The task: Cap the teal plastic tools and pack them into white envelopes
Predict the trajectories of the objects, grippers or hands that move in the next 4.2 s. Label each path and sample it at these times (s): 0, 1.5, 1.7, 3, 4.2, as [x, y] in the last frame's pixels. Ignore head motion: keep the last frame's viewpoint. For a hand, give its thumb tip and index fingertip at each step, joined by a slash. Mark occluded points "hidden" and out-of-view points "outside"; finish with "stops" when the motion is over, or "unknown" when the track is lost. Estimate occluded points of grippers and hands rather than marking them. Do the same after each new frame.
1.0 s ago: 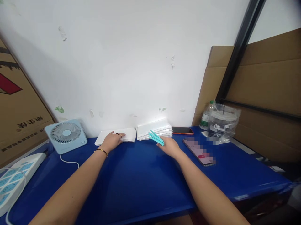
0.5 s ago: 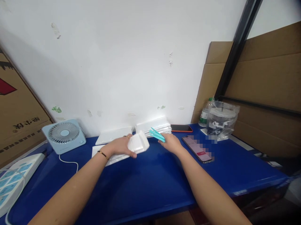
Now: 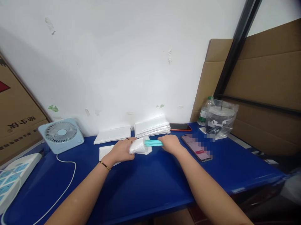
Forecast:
bunch of teal plastic tools: [154, 143] [152, 152] hidden hidden hidden
white padded envelope: [125, 152] [129, 161] [128, 162] [126, 164] [122, 165]
left hand: [133, 154]/[138, 143] [144, 171]/[142, 144] [144, 171]/[141, 145] [145, 172]/[141, 146] [138, 165]/[146, 152]
right hand: [164, 144]/[161, 144] [158, 132]/[152, 132] [152, 135]/[144, 136] [153, 152]/[154, 143] [147, 170]/[140, 159]

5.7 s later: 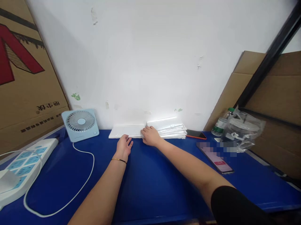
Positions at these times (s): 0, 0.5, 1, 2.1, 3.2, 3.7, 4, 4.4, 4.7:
white padded envelope: [127, 131] [136, 143] [145, 142] [125, 114] [112, 148] stops
bunch of teal plastic tools: hidden hidden hidden [164, 158] [184, 162] [178, 167] stops
teal plastic tool: hidden hidden hidden hidden hidden [169, 154] [167, 150] [163, 150] hidden
left hand: [128, 136]/[128, 135] [123, 134]/[125, 132] [137, 128]/[131, 120] [142, 121]/[134, 99] [174, 167]/[172, 153] [163, 155]/[162, 157] [158, 148]/[157, 151] [158, 150]/[157, 150] [159, 151]/[158, 153]
right hand: [143, 139]/[143, 134] [156, 153]/[152, 154] [168, 172]/[161, 141] [162, 162]/[157, 149] [186, 161]/[178, 151] [177, 155]/[178, 155] [177, 151]/[177, 152] [178, 151]/[177, 148] [176, 153]/[176, 151]

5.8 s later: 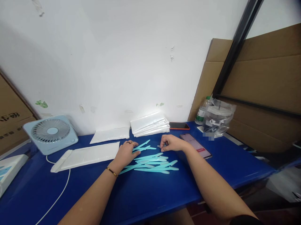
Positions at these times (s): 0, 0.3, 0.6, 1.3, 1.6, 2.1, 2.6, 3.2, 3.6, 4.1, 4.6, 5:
left hand: [140, 151]/[138, 145] [139, 152]/[139, 151] [143, 151]/[142, 153] [144, 158]/[143, 160] [141, 150]/[140, 154] [143, 154]/[141, 155] [139, 151]/[137, 152] [139, 158]/[137, 161] [140, 154]/[140, 151] [141, 157]/[140, 160] [137, 169]/[135, 164] [141, 159]/[138, 159]
right hand: [162, 152]/[162, 149] [161, 156]/[160, 153] [159, 152]/[160, 149] [163, 158]/[162, 157] [161, 150]/[160, 150] [161, 163]/[162, 160] [163, 147]/[163, 147] [151, 160]/[152, 158] [161, 147]/[162, 146] [161, 159]/[161, 155] [162, 145]/[163, 145] [153, 160]/[157, 159]

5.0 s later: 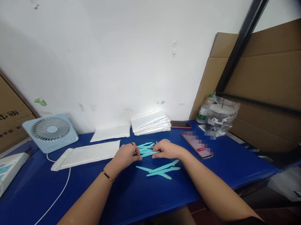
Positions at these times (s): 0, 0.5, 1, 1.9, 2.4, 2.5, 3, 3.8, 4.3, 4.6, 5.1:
teal plastic tool: hidden [163, 167] [159, 162] hidden hidden hidden hidden hidden hidden hidden hidden
teal plastic tool: [164, 171] [164, 171] [164, 171] [166, 170] [164, 167] [160, 161] hidden hidden hidden hidden hidden
teal plastic tool: [154, 172] [154, 172] [154, 172] [154, 172] [154, 172] [154, 172] [154, 172] [145, 140] stops
clear plastic cap: hidden hidden hidden hidden hidden hidden hidden [163, 132] [156, 137] [155, 138] [154, 139]
left hand: [141, 158]/[139, 158] [156, 168]/[150, 163] [154, 165]/[150, 166] [158, 171]/[153, 169] [155, 167]/[152, 169] [153, 162]/[149, 165] [150, 164]/[146, 156] [139, 141]/[141, 147] [140, 143]/[140, 147] [140, 142]/[140, 147] [142, 144]/[141, 138]
right hand: [153, 159]/[157, 158] [167, 147]/[167, 147] [171, 166]/[170, 163] [166, 147]/[166, 145] [176, 170]/[171, 161] [171, 167]/[170, 161] [166, 144]/[165, 141] [163, 134]/[163, 132] [157, 135]/[158, 137] [157, 134]/[159, 137] [155, 139]/[156, 139]

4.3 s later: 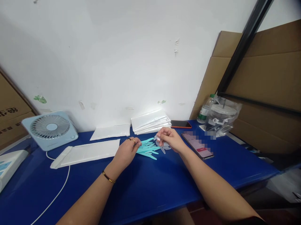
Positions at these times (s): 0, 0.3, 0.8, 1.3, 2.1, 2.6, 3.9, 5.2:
left hand: [140, 142]/[141, 147] [140, 142]/[140, 146] [142, 143]/[141, 137] [150, 162]/[150, 149] [141, 149]/[139, 151] [141, 147]/[139, 150] [140, 152]/[140, 153] [145, 151]/[143, 155]
right hand: [158, 134]/[159, 136] [158, 134]/[159, 136] [156, 139]/[156, 139] [154, 141]/[152, 139] [158, 141]/[158, 142] [154, 143]/[153, 144] [160, 150]/[158, 147] [163, 142]/[161, 143]

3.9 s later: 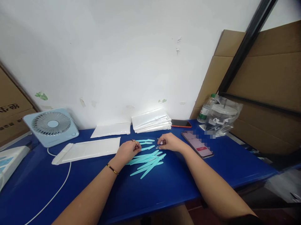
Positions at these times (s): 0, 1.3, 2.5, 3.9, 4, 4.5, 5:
teal plastic tool: hidden hidden hidden [149, 153] [149, 148] [148, 144] [144, 146]
clear plastic cap: hidden [159, 139] [151, 141] hidden hidden hidden hidden
clear plastic cap: hidden hidden hidden hidden [160, 139] [154, 143] hidden
left hand: [140, 150]/[140, 150] [145, 148]/[143, 153] [142, 144]/[140, 148] [144, 153]/[142, 155] [143, 149]/[141, 151] stops
right hand: [159, 148]/[158, 145] [163, 141]/[161, 141] [153, 144]/[152, 141] [165, 142]/[164, 141] [161, 140]/[160, 141] [155, 143]/[153, 142] [161, 134]/[159, 134]

